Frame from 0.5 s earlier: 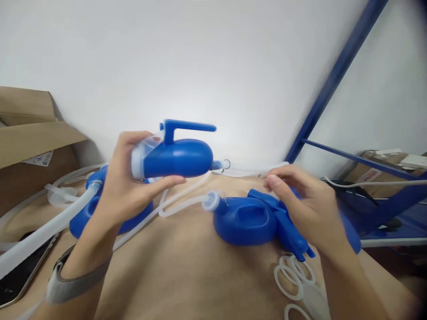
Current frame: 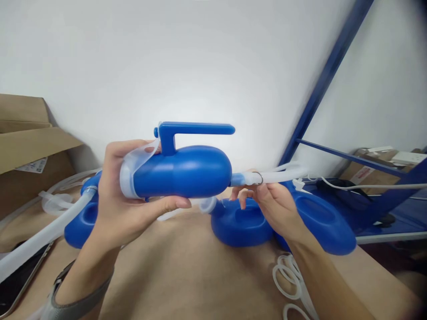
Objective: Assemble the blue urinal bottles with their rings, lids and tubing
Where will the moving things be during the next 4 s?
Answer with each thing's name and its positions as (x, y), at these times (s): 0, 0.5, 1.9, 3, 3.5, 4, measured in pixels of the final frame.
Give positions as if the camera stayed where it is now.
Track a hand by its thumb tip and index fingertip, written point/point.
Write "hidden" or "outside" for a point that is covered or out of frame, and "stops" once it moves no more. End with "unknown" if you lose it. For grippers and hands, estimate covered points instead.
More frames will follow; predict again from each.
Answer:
blue handled receiver cup with strap lid: (180, 171) (180, 170) (194, 172) (206, 181) (158, 144) (145, 138)
translucent white tube: (277, 176) (279, 179) (271, 175) (269, 178) (242, 139) (248, 139)
metal wire hose clip: (257, 179) (254, 178) (237, 180) hidden (201, 143) (197, 140)
blue urinal bottle with tube cap: (242, 223) (242, 223) (242, 223) (242, 223) (242, 221) (231, 221)
left hand: (191, 200)/(155, 147) (192, 195)/(158, 148) (202, 186)/(177, 156) (192, 187)/(197, 182) (158, 157)/(140, 133) (144, 160)/(134, 141)
right hand: (257, 180)/(241, 206) (250, 181)/(237, 200) (236, 183)/(232, 195) (236, 182)/(232, 200) (252, 215)/(243, 196) (240, 208)/(237, 202)

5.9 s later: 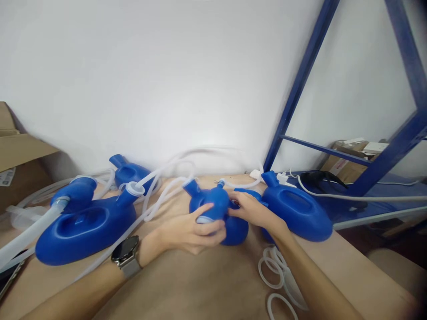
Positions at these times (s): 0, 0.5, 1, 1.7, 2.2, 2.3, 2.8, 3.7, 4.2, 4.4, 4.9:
blue handled receiver cup with strap lid: (213, 205) (211, 184) (207, 169) stops
translucent white tube: (210, 149) (204, 154) (207, 148) (200, 143) stops
blue urinal bottle with tube cap: (230, 226) (227, 219) (221, 196) (213, 191) stops
blue handled receiver cup: (248, 196) (248, 196) (246, 196) (254, 175) (271, 162) (271, 162) (244, 188) (236, 189) (239, 184) (237, 188) (230, 194)
small white ring: (271, 273) (271, 273) (271, 273) (271, 273) (268, 268) (264, 261) (199, 192) (208, 183) (174, 207) (176, 212) (181, 224)
left hand: (208, 230)/(216, 233) (208, 212)/(215, 198) (221, 202)/(209, 182) (216, 200)/(217, 192) (274, 283)/(282, 273) (266, 276)/(275, 267) (205, 186)/(203, 183) (215, 182)/(211, 168) (181, 210)/(185, 194) (177, 217)/(182, 203) (185, 219)/(186, 212)
right hand: (225, 210)/(223, 207) (221, 201)/(223, 199) (239, 197)/(240, 182) (248, 182)/(255, 172) (269, 173)/(294, 143) (268, 173)/(295, 142) (244, 198)/(241, 177) (236, 201)/(238, 176) (237, 195)/(240, 173) (237, 199)/(238, 175) (232, 204)/(230, 180)

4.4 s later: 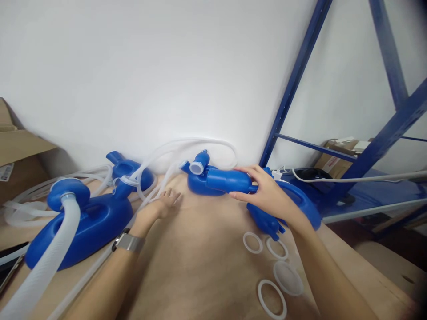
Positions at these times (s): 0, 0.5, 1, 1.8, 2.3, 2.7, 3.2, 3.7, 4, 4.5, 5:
blue handled receiver cup: (230, 181) (224, 187) (226, 188) (227, 186) (228, 187) (227, 188) (227, 191) (232, 193) stops
small white ring: (173, 206) (178, 218) (184, 209) (200, 184) (200, 185) (200, 186) (199, 191) stops
left hand: (174, 212)/(179, 199) (182, 214)/(183, 207) unknown
right hand: (230, 191)/(232, 170) (226, 197)/(224, 175) (228, 199)/(224, 175) (229, 202)/(227, 170) (230, 203)/(226, 172) (229, 204)/(226, 173) (226, 208)/(226, 175) (228, 209)/(228, 177) (229, 208)/(227, 177) (231, 206)/(228, 182) (238, 199)/(227, 192)

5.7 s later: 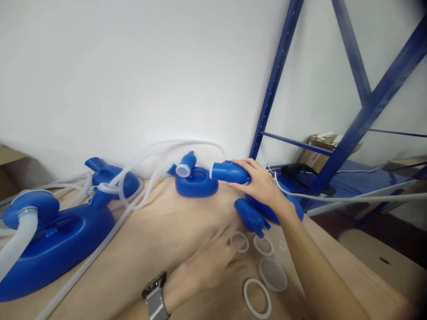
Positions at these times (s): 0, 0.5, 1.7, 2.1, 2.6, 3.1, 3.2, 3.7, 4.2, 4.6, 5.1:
blue handled receiver cup: (230, 172) (207, 209) (155, 200) stops
blue handled receiver cup: (251, 216) (251, 216) (210, 191) (210, 192) (203, 189) (205, 197) (198, 197) (199, 193) (204, 190) (203, 191) (201, 192)
small white ring: (211, 171) (193, 211) (179, 206) hidden hidden hidden hidden hidden hidden hidden hidden
small white ring: (240, 242) (220, 253) (185, 181) (191, 187) (184, 187) (173, 192) (171, 192) (178, 194) (186, 194) (186, 196) (184, 199)
left hand: (244, 260)/(249, 242) (221, 260)/(219, 259) (186, 178)/(184, 189) (197, 190)/(194, 177) (192, 193)/(189, 175) (185, 209)/(188, 177) (183, 207)/(184, 175) (188, 212)/(190, 174) (195, 215)/(195, 169) (195, 217)/(194, 174) (192, 220)/(195, 176)
right hand: (229, 182)/(230, 162) (208, 217)/(206, 196) (218, 206)/(207, 180) (214, 203)/(201, 181) (207, 206)/(202, 171) (215, 230)/(216, 175) (233, 232)/(215, 176) (252, 221)/(223, 163) (218, 209)/(216, 173) (220, 211)/(213, 182) (221, 215)/(214, 186)

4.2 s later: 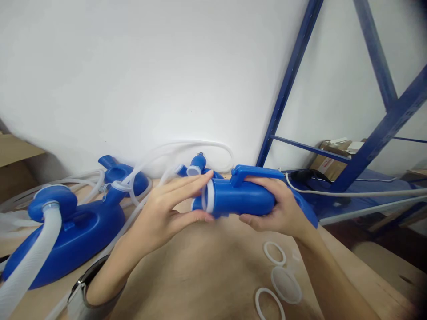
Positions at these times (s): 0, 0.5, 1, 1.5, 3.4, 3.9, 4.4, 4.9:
blue handled receiver cup: (242, 197) (244, 199) (246, 201) (249, 206) (207, 205) (199, 203) (199, 203) hidden
small white ring: (209, 197) (210, 200) (210, 203) (208, 205) (193, 203) (181, 201) hidden hidden
large white ring: (270, 305) (270, 305) (270, 305) (270, 305) hidden (216, 229) (213, 216) (209, 202)
blue urinal bottle with open neck: (306, 210) (306, 210) (306, 210) (306, 210) (306, 210) (306, 210) (279, 209) (248, 225)
left hand: (214, 219)/(216, 172) (213, 220)/(216, 178) (211, 223)/(218, 180) (214, 231)/(212, 186) unknown
right hand: (235, 213)/(234, 177) (237, 216)/(232, 186) (238, 220)/(235, 190) (237, 221)/(230, 197) (214, 210)/(214, 200) (228, 190)/(227, 179) (255, 189)/(260, 180) (218, 215)/(215, 202)

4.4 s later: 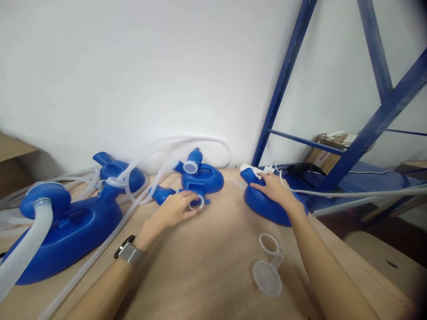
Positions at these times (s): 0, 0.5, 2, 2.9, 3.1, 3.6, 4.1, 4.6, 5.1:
large white ring: (207, 211) (203, 196) (200, 202) (200, 204) (200, 204) (200, 204) (196, 215) (198, 208) (201, 200)
blue urinal bottle with open neck: (272, 201) (235, 216) (242, 215) (235, 210) (234, 211) (234, 210) (233, 214) (232, 211) (237, 214)
right hand: (251, 183)/(256, 174) (214, 209)/(210, 196) (226, 206)/(226, 201) (227, 206)/(235, 206) (227, 205)/(235, 206) (227, 205)/(235, 206) (224, 211)/(227, 205) (224, 209)/(225, 204) (228, 205)/(232, 202)

